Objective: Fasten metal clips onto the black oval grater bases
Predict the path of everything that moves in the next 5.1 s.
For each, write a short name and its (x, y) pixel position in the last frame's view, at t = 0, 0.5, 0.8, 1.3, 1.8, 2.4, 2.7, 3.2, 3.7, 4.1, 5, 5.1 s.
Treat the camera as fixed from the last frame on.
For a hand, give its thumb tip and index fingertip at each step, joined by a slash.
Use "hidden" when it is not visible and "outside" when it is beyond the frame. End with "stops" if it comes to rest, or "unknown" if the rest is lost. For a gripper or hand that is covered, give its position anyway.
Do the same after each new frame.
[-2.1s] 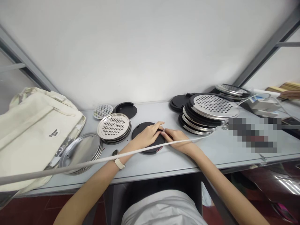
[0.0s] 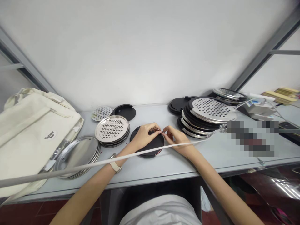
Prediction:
left hand: (162, 131)/(162, 132) (159, 129)/(161, 131) (160, 130)/(161, 133) (159, 130)/(159, 133) (155, 131)/(159, 128) (159, 136)/(165, 130) stops

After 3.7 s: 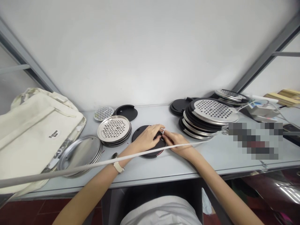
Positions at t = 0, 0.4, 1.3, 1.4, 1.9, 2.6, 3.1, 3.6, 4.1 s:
left hand: (160, 136)/(167, 129) (160, 136)/(166, 130) (160, 136)/(165, 131) (160, 136)/(165, 131) (160, 136)/(167, 132) (158, 132)/(163, 132) (161, 131)/(166, 131) (161, 130)/(164, 130) (162, 135)/(157, 131)
right hand: (165, 138)/(161, 135) (165, 138)/(160, 136) (164, 137)/(160, 136) (164, 137)/(160, 136) (165, 138)/(163, 137) (165, 138)/(166, 141) (165, 136)/(163, 132) (166, 136)/(163, 133) (167, 135)/(167, 139)

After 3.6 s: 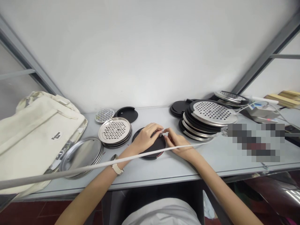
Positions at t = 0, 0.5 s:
left hand: (161, 132)/(164, 131) (162, 136)/(157, 133)
right hand: (166, 137)/(163, 134) (166, 136)/(167, 140)

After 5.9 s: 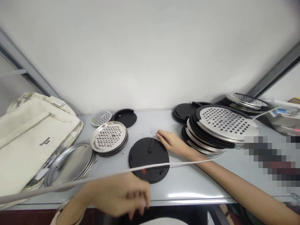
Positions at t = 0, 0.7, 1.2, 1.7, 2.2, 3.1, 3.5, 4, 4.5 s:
left hand: (149, 205)/(153, 214) (150, 137)/(153, 139) (152, 139)/(155, 140) (152, 139)/(154, 140) (152, 140)/(157, 141) (150, 139)/(155, 142) stops
right hand: (158, 136)/(160, 141) (158, 138)/(159, 143) (158, 138)/(159, 142) (158, 139)/(159, 142) (158, 139)/(158, 142) (159, 139)/(158, 141) (157, 137)/(159, 142) (157, 137)/(162, 146) (156, 138)/(163, 148)

